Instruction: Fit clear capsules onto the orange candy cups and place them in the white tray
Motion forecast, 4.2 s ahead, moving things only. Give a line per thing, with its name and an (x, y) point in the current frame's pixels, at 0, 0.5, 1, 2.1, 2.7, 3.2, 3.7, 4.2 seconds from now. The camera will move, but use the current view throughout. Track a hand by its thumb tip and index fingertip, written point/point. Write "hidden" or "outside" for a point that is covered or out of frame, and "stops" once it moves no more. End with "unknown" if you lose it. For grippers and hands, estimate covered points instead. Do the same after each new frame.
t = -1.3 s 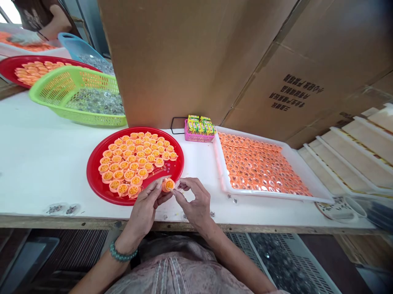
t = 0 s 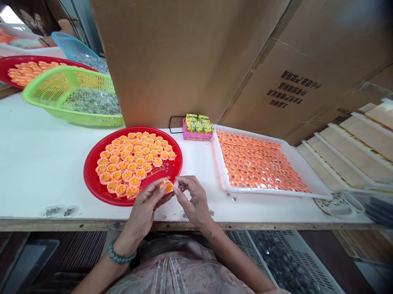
orange candy cup: (167, 187) (164, 185) (154, 185) (160, 189) (164, 193) (167, 194) stops
clear plastic capsule: (176, 186) (176, 187) hidden (180, 196) (171, 198) stops
left hand: (165, 187)/(167, 181) (163, 185)/(162, 178) (153, 185)/(150, 179) (159, 188)/(158, 182) (162, 192)/(164, 184) (165, 195)/(168, 186) (168, 196)/(169, 189) (172, 197)/(172, 190)
right hand: (177, 190)/(175, 179) (179, 186)/(176, 183) (176, 198)/(170, 195) (180, 196)/(184, 190) (171, 197)/(178, 193) (171, 195)/(170, 196) (174, 201)/(172, 187) (171, 202)/(165, 190)

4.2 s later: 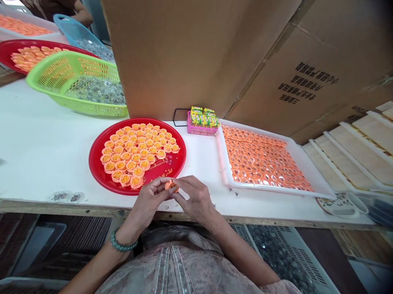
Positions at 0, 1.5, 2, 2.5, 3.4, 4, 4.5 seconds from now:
orange candy cup: (172, 187) (268, 141) hidden hidden hidden hidden hidden
orange candy cup: (161, 154) (161, 154) (161, 154) (161, 154) (160, 158) (160, 166) (160, 171)
clear plastic capsule: (173, 187) (268, 141) hidden hidden hidden hidden hidden
right hand: (175, 193)/(169, 181) (270, 136)/(268, 140) unknown

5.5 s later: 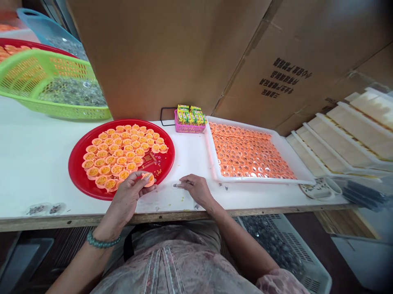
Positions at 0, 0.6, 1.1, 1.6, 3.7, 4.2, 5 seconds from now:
orange candy cup: (148, 180) (157, 185) (158, 185) (158, 183) (238, 144) hidden hidden
clear plastic capsule: (177, 185) (160, 180) (161, 183) (160, 183) (240, 144) hidden hidden
left hand: (151, 176)/(147, 174) (166, 186)/(167, 179) (167, 187)/(168, 180) (166, 184)/(169, 177) unknown
right hand: (179, 184)/(179, 182) (164, 180)/(161, 180) (162, 181)/(162, 181) (166, 191)/(159, 176) (244, 141)/(237, 147) unknown

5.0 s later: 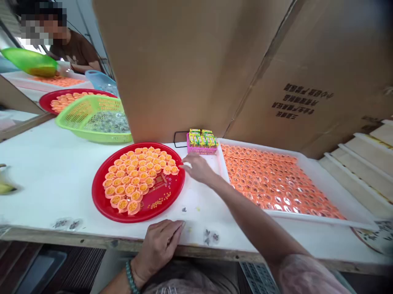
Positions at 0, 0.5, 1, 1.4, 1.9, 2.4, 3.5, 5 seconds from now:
orange candy cup: (167, 170) (161, 176) (156, 182) (147, 188) (147, 187) (149, 190) (153, 198) (159, 202)
left hand: (178, 231)/(184, 224) (143, 218)/(145, 212) (135, 188)/(140, 183) (145, 185)/(151, 182) (145, 185)/(150, 181) (148, 186)/(154, 183) (153, 193)/(153, 193) (159, 196)/(165, 194)
right hand: (183, 163)/(183, 162) (162, 180)/(165, 173) (156, 187)/(158, 178) (155, 196)/(148, 187) (156, 206)/(150, 193) (158, 201)/(152, 195) (197, 193)/(193, 192) (167, 203)/(169, 201)

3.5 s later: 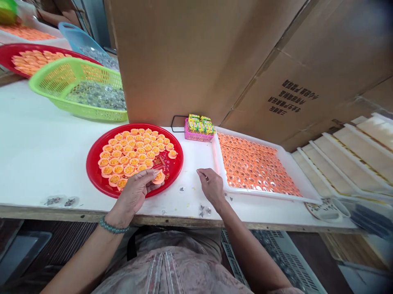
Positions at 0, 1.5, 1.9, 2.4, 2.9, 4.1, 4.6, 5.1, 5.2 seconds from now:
orange candy cup: (158, 177) (165, 181) (168, 181) (168, 181) (168, 181) (269, 153) (264, 150) hidden hidden
clear plastic capsule: hidden (173, 182) (171, 180) (170, 182) (170, 183) (266, 153) (262, 150) hidden hidden
left hand: (159, 173)/(158, 173) (166, 176)/(169, 174) (173, 181)/(173, 176) stops
right hand: (198, 175)/(193, 174) (173, 182)/(174, 181) (174, 178)/(172, 179) (173, 186)/(168, 178) (172, 187)/(168, 178) (266, 148)/(264, 153) (263, 147)/(264, 149) (256, 140)/(253, 140) (236, 146)/(232, 145)

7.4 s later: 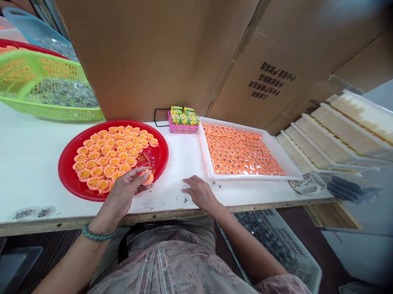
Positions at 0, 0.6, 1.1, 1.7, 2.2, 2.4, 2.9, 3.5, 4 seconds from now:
orange candy cup: (147, 177) (141, 180) (138, 179) (131, 182) (139, 183) (139, 183) (136, 179) (136, 179) (144, 184)
clear plastic capsule: hidden hidden hidden hidden hidden hidden (170, 191) (173, 190) (158, 183)
left hand: (151, 173)/(149, 170) (145, 174)/(141, 173) (142, 173)/(139, 172) (134, 176)/(131, 174) (141, 178)/(139, 176) (140, 178)/(138, 175) (137, 174)/(134, 172) (138, 173)/(135, 172) (144, 178)/(146, 177)
right hand: (187, 189)/(183, 183) (186, 190)/(184, 191) (185, 190)/(182, 180) (170, 180)/(161, 170) (166, 214)/(163, 206) (185, 201)/(182, 201) (186, 192)/(180, 191) (174, 194)/(170, 194) (162, 181)/(162, 175)

